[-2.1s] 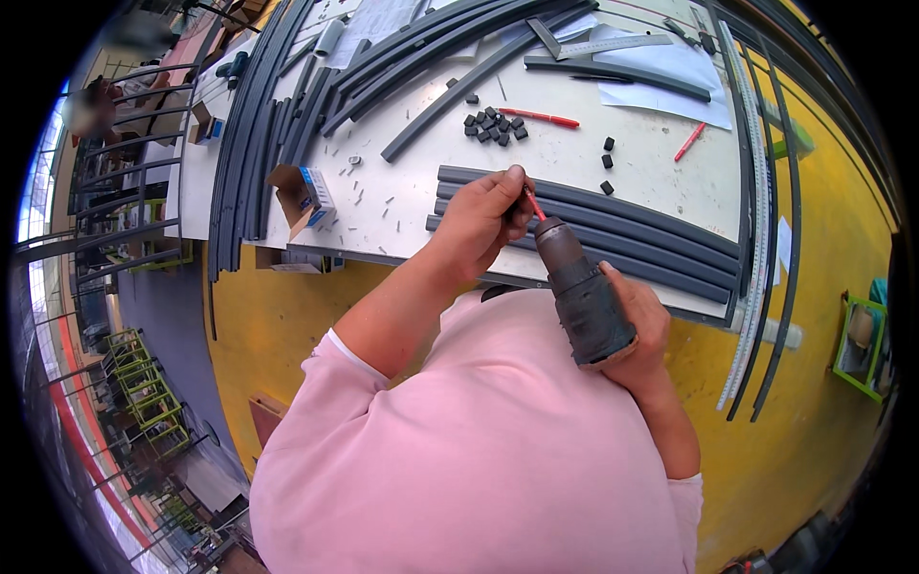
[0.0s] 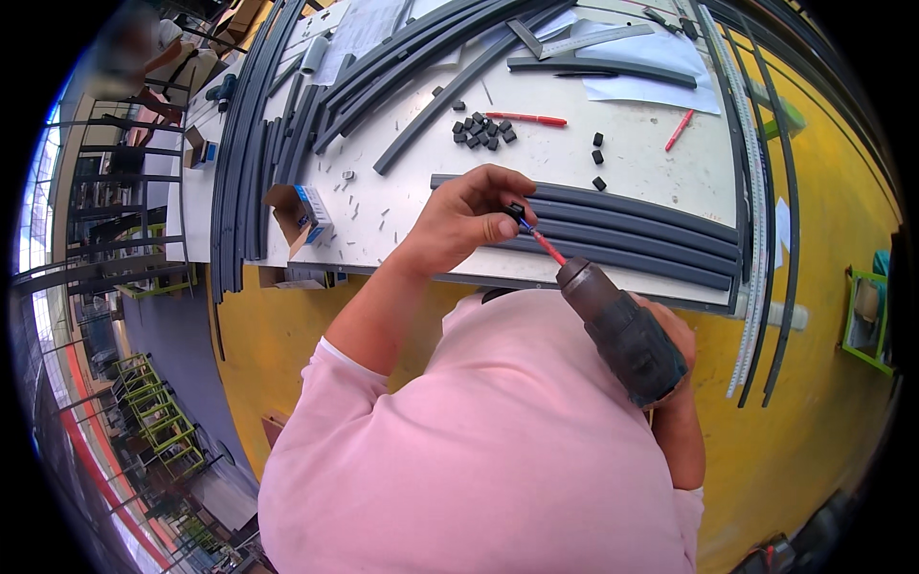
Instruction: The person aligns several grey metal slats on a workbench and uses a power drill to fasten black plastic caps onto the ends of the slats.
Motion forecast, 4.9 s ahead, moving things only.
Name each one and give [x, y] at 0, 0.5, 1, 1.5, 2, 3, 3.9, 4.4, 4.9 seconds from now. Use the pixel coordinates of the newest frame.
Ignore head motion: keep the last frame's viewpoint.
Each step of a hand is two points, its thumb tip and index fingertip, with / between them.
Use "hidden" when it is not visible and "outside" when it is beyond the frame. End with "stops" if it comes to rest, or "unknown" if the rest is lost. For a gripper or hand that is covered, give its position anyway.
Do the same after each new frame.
cordless power drill with red bit: [626, 336] [599, 350] [592, 365] [588, 358] [581, 362] [607, 382] [582, 392] stops
grey metal slat: [582, 253] [582, 253] [582, 253] [582, 253] [582, 253] [556, 258] [546, 284] stops
black plastic cap: [514, 212] [536, 202] [541, 221] [542, 223] [544, 228] [581, 278] [570, 313] stops
left hand: [517, 225]/[528, 197] [518, 189]/[546, 207] [524, 205]/[549, 224] [530, 206]/[553, 223] [532, 210]/[554, 227] [506, 265]/[510, 242] [508, 289]/[530, 265] stops
right hand: [607, 352]/[628, 295] [604, 347]/[625, 307] [608, 359]/[620, 324] [609, 357]/[618, 323] [604, 363]/[610, 325] [616, 377]/[626, 348] [580, 395]/[600, 354] [575, 396]/[597, 359] [572, 409]/[600, 367]

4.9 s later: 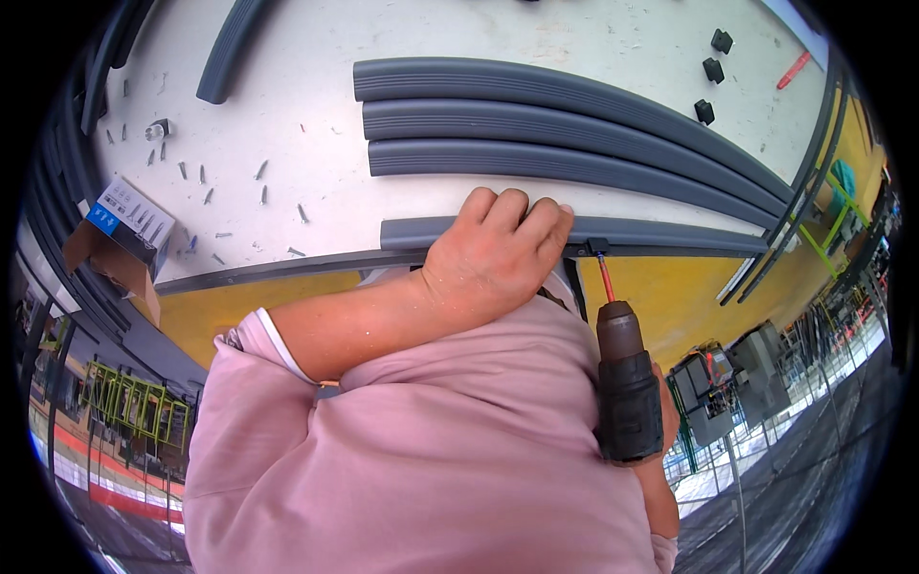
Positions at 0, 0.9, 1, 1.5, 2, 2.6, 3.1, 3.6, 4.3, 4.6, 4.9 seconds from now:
cordless power drill with red bit: [627, 387] [648, 416] [649, 416] [654, 409] [668, 403] [673, 388] [680, 371] [689, 351] [726, 367] [710, 362] [690, 330]
grey metal slat: [580, 230] [582, 238] [584, 238] [584, 238] [588, 239] [590, 236] [597, 234] [596, 218] [673, 219] [669, 156] hidden
black plastic cap: [597, 245] [604, 270] [604, 271] [603, 266] [607, 267] [608, 259] hidden hidden [585, 194] hidden hidden
left hand: [529, 252]/[563, 209] [539, 248]/[562, 214] [539, 251]/[562, 215] [542, 243]/[563, 215] [545, 240]/[564, 217] [548, 233]/[565, 215] [588, 243]/[595, 229] [588, 239]/[593, 220] [576, 204]/[578, 179] [594, 117]/[537, 111] unknown
right hand: [610, 395]/[646, 356] [632, 418]/[657, 379] [633, 415]/[657, 375] [653, 400]/[667, 365] [672, 408]/[691, 351] [689, 394]/[702, 331] [698, 384]/[706, 309] [722, 370]/[711, 297] [693, 387]/[715, 367] [674, 382]/[693, 366] [650, 362]/[678, 343]

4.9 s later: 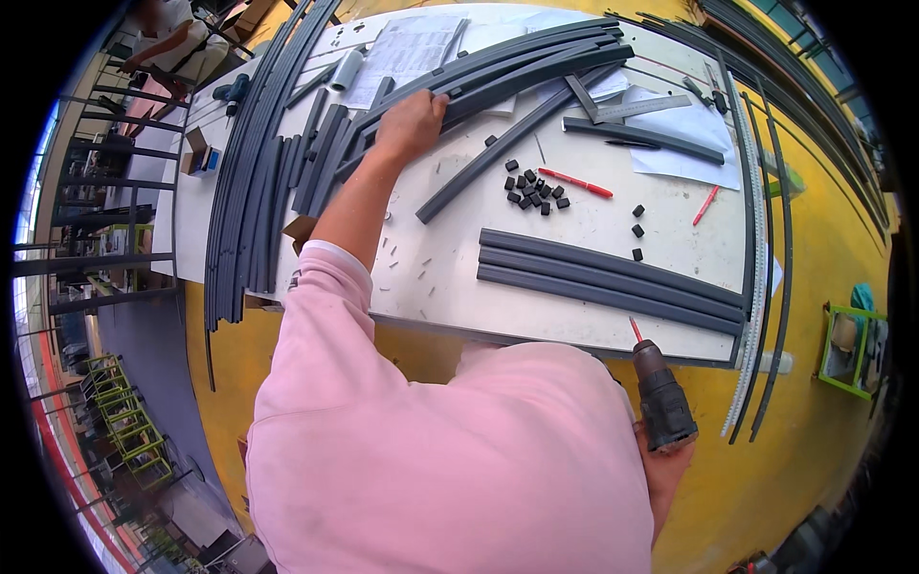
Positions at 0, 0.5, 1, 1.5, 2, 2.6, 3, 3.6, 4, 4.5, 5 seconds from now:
cordless power drill with red bit: [663, 399] [659, 392] [662, 379] [661, 369] [665, 364] [658, 346] [653, 347] [666, 358] [716, 369] [719, 392] [719, 378]
grey metal slat: [481, 99] [460, 72] [466, 67] stops
small metal screw: hidden hidden hidden hidden hidden hidden hidden hidden [684, 250] [704, 284] [698, 283]
left hand: [445, 99]/[431, 110] [408, 93]/[401, 90] [322, 211]/[322, 204] [325, 259]/[325, 257] [312, 244]/[307, 242] [445, 254]/[457, 251] [569, 274]/[578, 284] [599, 292]/[600, 302] [623, 264]/[624, 260] [625, 237]/[636, 233] [637, 240]/[641, 234]
right hand: [635, 428]/[659, 417] [634, 423]/[663, 409] [640, 410]/[660, 396] [643, 403]/[661, 384] [646, 398]/[664, 380] [649, 379]/[663, 358] [647, 379]/[646, 353] [649, 380]/[647, 347] [682, 383]/[693, 359] [688, 406]/[706, 380] [686, 389]/[686, 370]

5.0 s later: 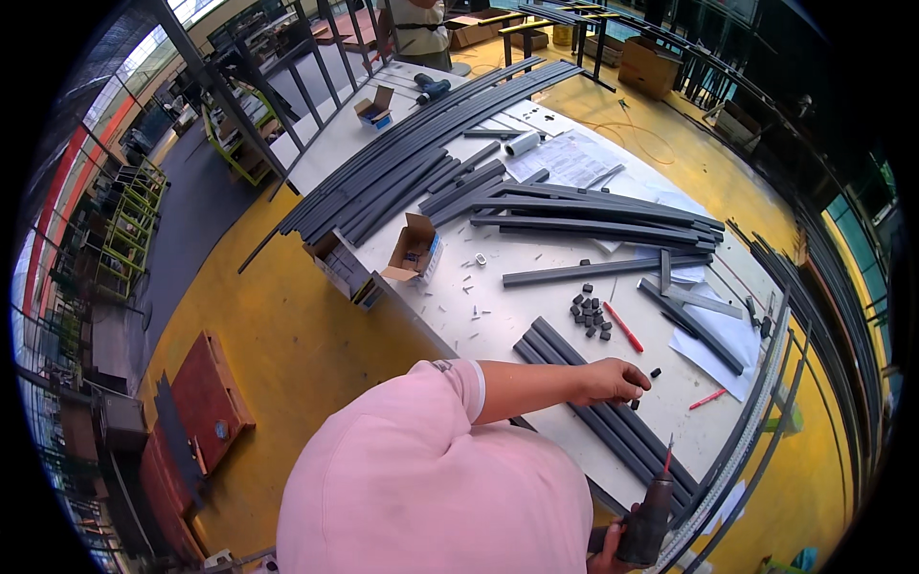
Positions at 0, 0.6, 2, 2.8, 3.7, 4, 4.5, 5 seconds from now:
cordless power drill with red bit: [648, 524] [638, 480] [606, 483] [625, 483] [607, 493] [599, 494] [576, 500] [577, 494]
black plastic cap: [639, 390] [620, 360] [606, 369] [634, 379] [631, 393] [627, 394] [605, 402] [609, 394]
small metal screw: [671, 441] [634, 385] [605, 381] hidden hidden hidden hidden hidden
left hand: [643, 389]/[648, 389] [613, 364]/[626, 362] [603, 356]/[615, 367] [629, 360]/[640, 378] [631, 377]/[639, 395] [630, 380]/[635, 399] [609, 385]/[618, 405] [605, 368]/[626, 399]
right hand: [615, 519]/[624, 505] [607, 496]/[623, 481] [588, 489]/[618, 468] [593, 493]/[620, 476] [598, 487]/[619, 474] [592, 491]/[619, 478] [584, 498]/[613, 480] [591, 500]/[615, 480]

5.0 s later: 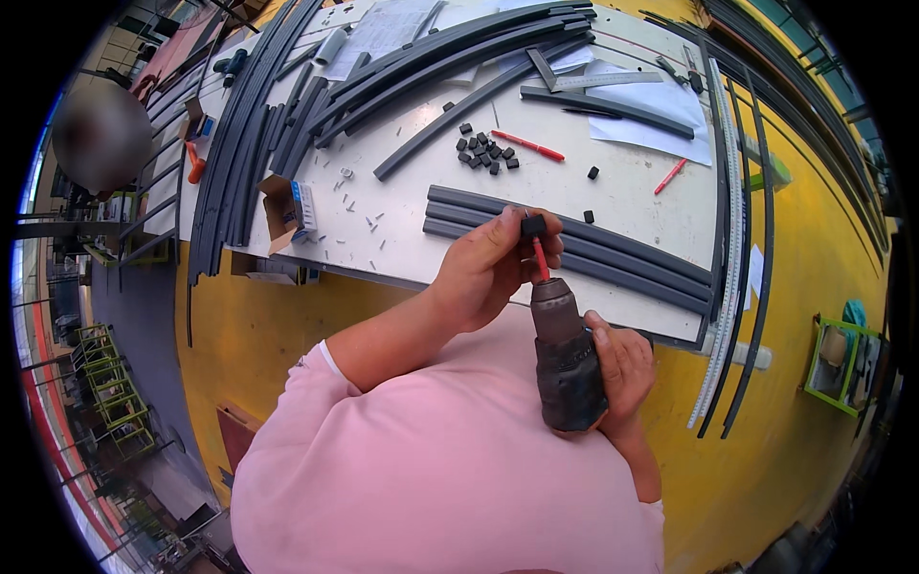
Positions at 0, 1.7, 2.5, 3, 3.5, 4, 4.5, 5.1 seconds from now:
cordless power drill with red bit: [566, 359] [560, 394] [561, 383] [553, 374] [555, 366] [551, 360] [543, 336] [535, 320]
grey metal slat: [572, 263] [539, 320] [537, 319] stops
black plastic cap: [533, 227] [537, 321] [537, 320] [533, 320] [532, 320] hidden hidden hidden
left hand: [501, 202]/[556, 222] [495, 316]/[515, 299] [499, 314]/[516, 299] [501, 317]/[514, 298] [501, 317]/[513, 296] [514, 316]/[532, 298] [519, 314]/[528, 303] [524, 308]/[525, 307]
right hand: [589, 355]/[598, 323] [556, 412]/[579, 365] [557, 409]/[580, 356] [550, 397]/[578, 347] [569, 376]/[578, 336] [579, 361]/[572, 324] [584, 326]/[569, 303] [576, 305]/[561, 290]

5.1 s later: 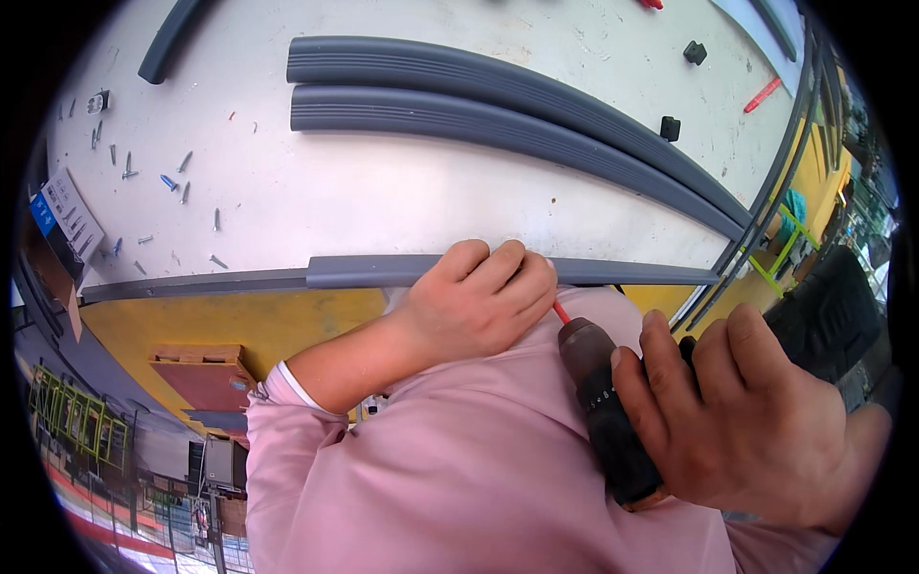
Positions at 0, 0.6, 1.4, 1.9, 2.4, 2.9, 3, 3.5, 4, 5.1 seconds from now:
cordless power drill with red bit: [610, 409] [623, 411] [710, 397] [659, 369] [648, 384] [620, 377] [618, 374] [617, 350] [623, 304] [640, 386]
grey metal slat: [534, 271] [524, 263] [535, 257] [568, 256] hidden hidden hidden hidden hidden hidden
black plastic cap: hidden hidden [543, 260] [530, 242] hidden hidden hidden hidden hidden hidden
black plastic cap: hidden hidden [543, 260] [530, 242] hidden hidden hidden hidden hidden hidden
left hand: [532, 274]/[535, 273] [546, 271]/[541, 267] [546, 268]/[541, 260] [534, 252]/[538, 241] unknown
right hand: [682, 403]/[659, 355] [690, 396]/[671, 352] [744, 395]/[755, 353] [673, 383]/[688, 347] [636, 400]/[672, 367] [613, 397]/[648, 357] [609, 396]/[643, 356] [608, 376]/[628, 339] [617, 345]/[630, 321] [623, 401]/[671, 371]

